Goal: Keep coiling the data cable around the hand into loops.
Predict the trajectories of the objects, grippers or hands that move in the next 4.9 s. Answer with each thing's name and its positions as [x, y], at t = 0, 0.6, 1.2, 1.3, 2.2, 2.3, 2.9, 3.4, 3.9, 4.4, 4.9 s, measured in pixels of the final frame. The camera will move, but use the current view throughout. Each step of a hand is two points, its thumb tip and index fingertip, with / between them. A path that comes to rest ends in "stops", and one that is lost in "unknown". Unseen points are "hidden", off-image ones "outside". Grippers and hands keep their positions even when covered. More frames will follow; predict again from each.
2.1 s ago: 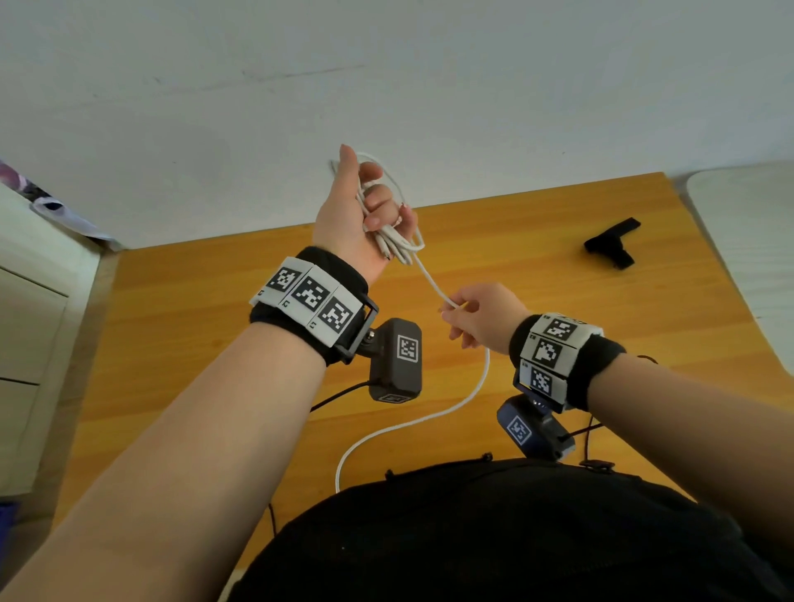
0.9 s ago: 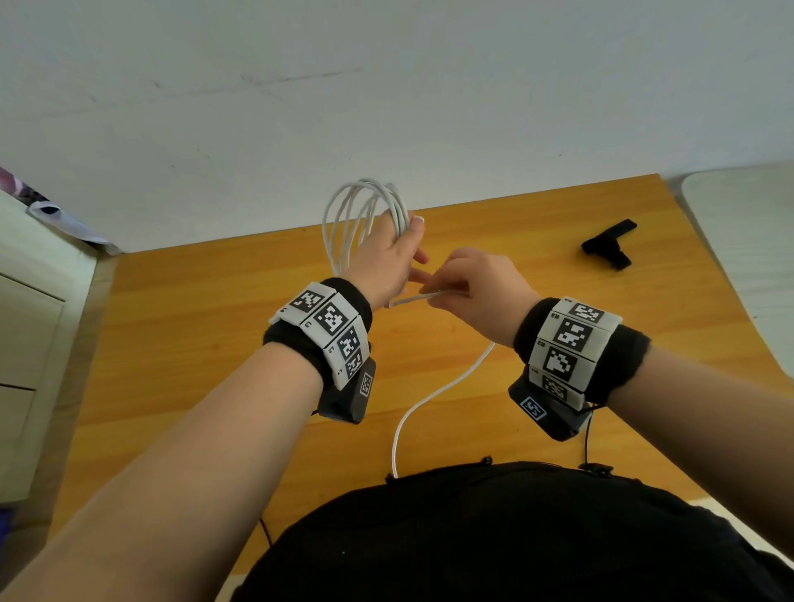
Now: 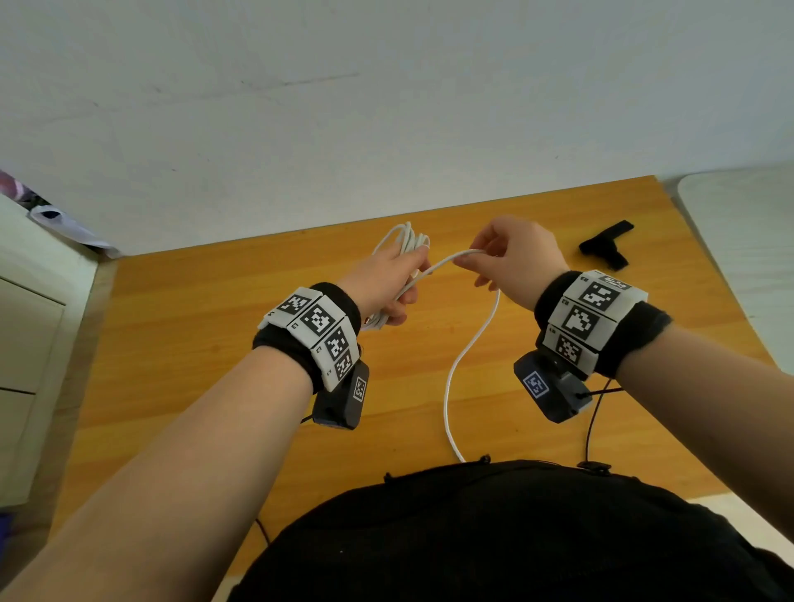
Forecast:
white data cable: [403, 263] [424, 276] [441, 264] [444, 256] [395, 212] [386, 212] [367, 222] [377, 234] [403, 253] [437, 283] [442, 283]
left hand: [429, 248]/[431, 274] [454, 268]/[447, 292] [451, 232]/[450, 255] [446, 219]/[448, 242] [384, 158]/[402, 183] [385, 161]/[401, 184] [418, 206]/[418, 215] [433, 225]/[427, 237] [442, 248]/[438, 263] [461, 288]/[451, 296] [456, 255]/[451, 281]
right hand: [452, 252]/[472, 251] [458, 232]/[457, 226] [477, 251]/[466, 241] [474, 261]/[468, 242] [446, 332]/[433, 326] [442, 325]/[431, 322] [421, 289]/[418, 286] [446, 278]/[437, 267] [477, 241]/[464, 230] [472, 229]/[468, 226] [478, 223]/[460, 231]

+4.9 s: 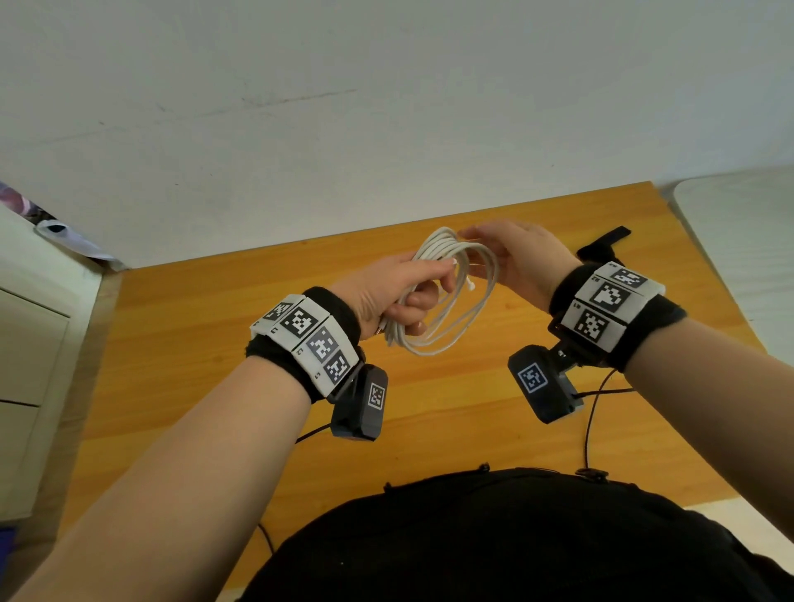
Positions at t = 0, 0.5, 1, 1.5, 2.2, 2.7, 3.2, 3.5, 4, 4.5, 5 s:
white data cable: [440, 292] [446, 275] [445, 266] [449, 270] [472, 291] [488, 313] [510, 323] [505, 328] [551, 309] [597, 283] [595, 281]
left hand: [453, 264]/[448, 289] [436, 230]/[438, 257] [426, 225]/[420, 255] [422, 241]/[415, 275] [438, 270]/[443, 281] [469, 269]/[469, 254] [528, 252]/[517, 279] [531, 271]/[513, 300] [561, 232]/[559, 293] [601, 220]/[611, 265] [598, 218]/[600, 256]
right hand: [475, 232]/[458, 240] [449, 274]/[435, 263] [458, 246]/[461, 248] [480, 200]/[468, 230] [491, 214]/[475, 254] [515, 233]/[501, 274] [552, 232]/[547, 287] [544, 241]/[552, 294] [575, 228]/[595, 273] [611, 219]/[634, 243] [608, 216]/[602, 253]

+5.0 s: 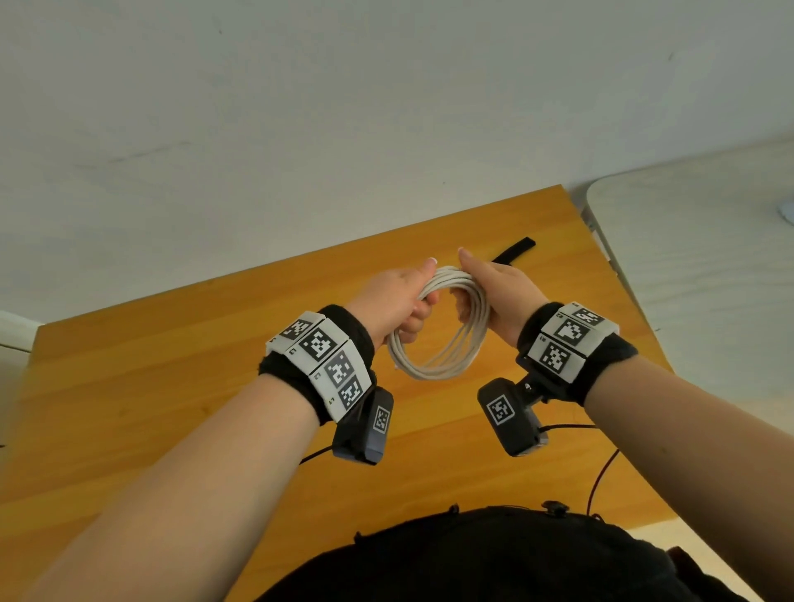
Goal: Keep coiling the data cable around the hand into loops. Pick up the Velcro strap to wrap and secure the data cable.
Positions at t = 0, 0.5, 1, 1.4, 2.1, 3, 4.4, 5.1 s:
white data cable: [439, 323] [428, 303] [406, 289] [372, 305] [316, 312] [299, 312] [331, 306] [349, 300]
black Velcro strap: [514, 252] [503, 261] [452, 261] [415, 293] [370, 287] [416, 328] [381, 312] [363, 308]
left hand: [435, 257]/[433, 300] [422, 247]/[423, 286] [399, 234]/[406, 277] [403, 260]/[381, 292] [319, 276]/[311, 289] [275, 253]/[304, 290] [332, 276]/[334, 301] [333, 276]/[349, 278]
right hand: [454, 250]/[449, 291] [492, 286]/[486, 281] [459, 272]/[463, 239] [411, 287]/[406, 265] [376, 290]/[381, 285] [357, 306]/[342, 279] [343, 278]/[338, 280] [335, 250]/[356, 259]

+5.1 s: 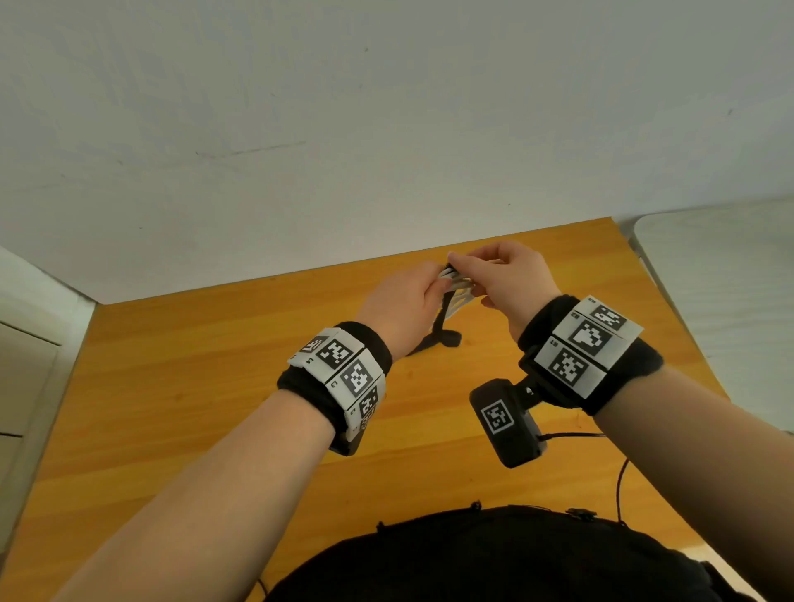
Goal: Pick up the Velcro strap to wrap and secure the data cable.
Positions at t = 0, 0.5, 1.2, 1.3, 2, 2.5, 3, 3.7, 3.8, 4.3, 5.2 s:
white data cable: [454, 295] [445, 303] [432, 313] [429, 304] [422, 304] [421, 308] [426, 317] [420, 303] [419, 300] [421, 294] [415, 317]
black Velcro strap: [443, 310] [448, 314] [452, 300] [446, 297] [427, 274] [461, 262] [464, 272] [426, 259] [424, 255] [432, 267] [447, 266]
left hand: [445, 272]/[450, 277] [445, 278]/[447, 285] [439, 255]/[427, 290] [430, 247]/[416, 281] [421, 246]/[416, 275] [431, 265]/[436, 260] [452, 290]/[453, 284] [426, 254]/[421, 262] [422, 248]/[418, 261] [421, 240]/[415, 249] [421, 273]/[424, 263]
right hand: [451, 248]/[463, 259] [454, 268]/[459, 259] [442, 273]/[462, 274] [439, 282]/[456, 283] [442, 296]/[438, 314] [453, 248]/[449, 255] [450, 262]/[444, 264] [470, 256]/[479, 260] [455, 265]/[452, 279] [422, 289]/[431, 281] [450, 252]/[444, 253]

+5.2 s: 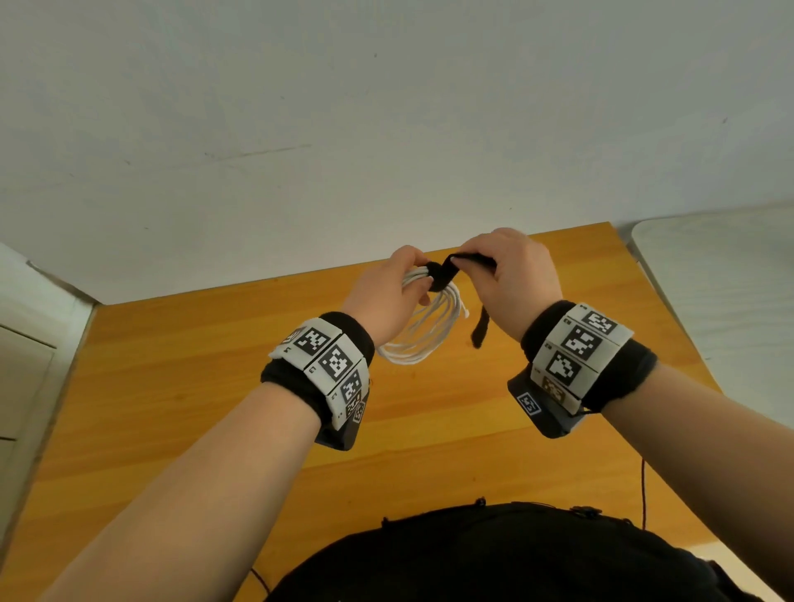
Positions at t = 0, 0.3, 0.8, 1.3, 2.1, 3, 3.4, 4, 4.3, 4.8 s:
white data cable: [422, 317] [428, 320] [431, 325] [432, 306] [425, 304] [423, 333] [426, 337] [429, 339] [431, 335] [424, 308]
black Velcro strap: [454, 266] [461, 268] [469, 277] [442, 257] [434, 267] [451, 286] [462, 291] [455, 303] [455, 289] [433, 274]
left hand: [428, 272]/[431, 263] [455, 286]/[447, 274] [466, 300]/[454, 269] [447, 258]/[439, 251] [427, 254]/[419, 250] [434, 291]/[448, 288] [461, 306]/[451, 297] [462, 307]/[448, 297] [460, 295]/[451, 272] [433, 257]/[419, 260]
right hand: [457, 252]/[451, 253] [459, 251]/[455, 252] [452, 268]/[454, 270] [475, 242]/[485, 259] [441, 276]/[444, 282] [452, 267]/[448, 271] [450, 279]/[448, 281] [450, 273]/[452, 280] [459, 265]/[456, 274] [433, 302]/[438, 288]

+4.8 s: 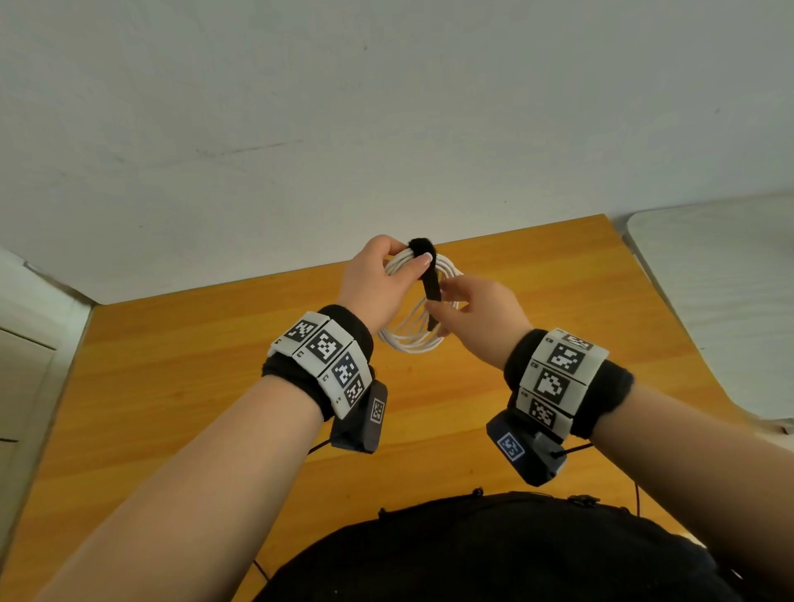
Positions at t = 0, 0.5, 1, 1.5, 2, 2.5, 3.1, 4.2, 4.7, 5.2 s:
white data cable: [418, 302] [412, 304] [432, 311] [430, 312] [444, 321] [433, 303] [428, 282] [398, 302] [395, 307] [391, 309]
black Velcro strap: [427, 267] [419, 269] [460, 255] [453, 273] [462, 278] [425, 250] [422, 233] [391, 266] [392, 274] [386, 278]
left hand: [426, 250]/[412, 253] [414, 253]/[401, 255] [451, 273]/[442, 268] [455, 286]/[446, 270] [465, 280]/[453, 275] [423, 248]/[421, 259] [405, 281]/[405, 279] [375, 312]/[372, 304] [373, 307]/[366, 304] [365, 303]/[354, 305]
right hand: [427, 295]/[431, 281] [436, 294]/[426, 289] [465, 251]/[458, 249] [459, 255]/[441, 255] [452, 245]/[444, 283] [447, 284]/[441, 286] [448, 278]/[445, 265] [411, 288]/[414, 285] [411, 291]/[418, 299] [412, 288]/[423, 299]

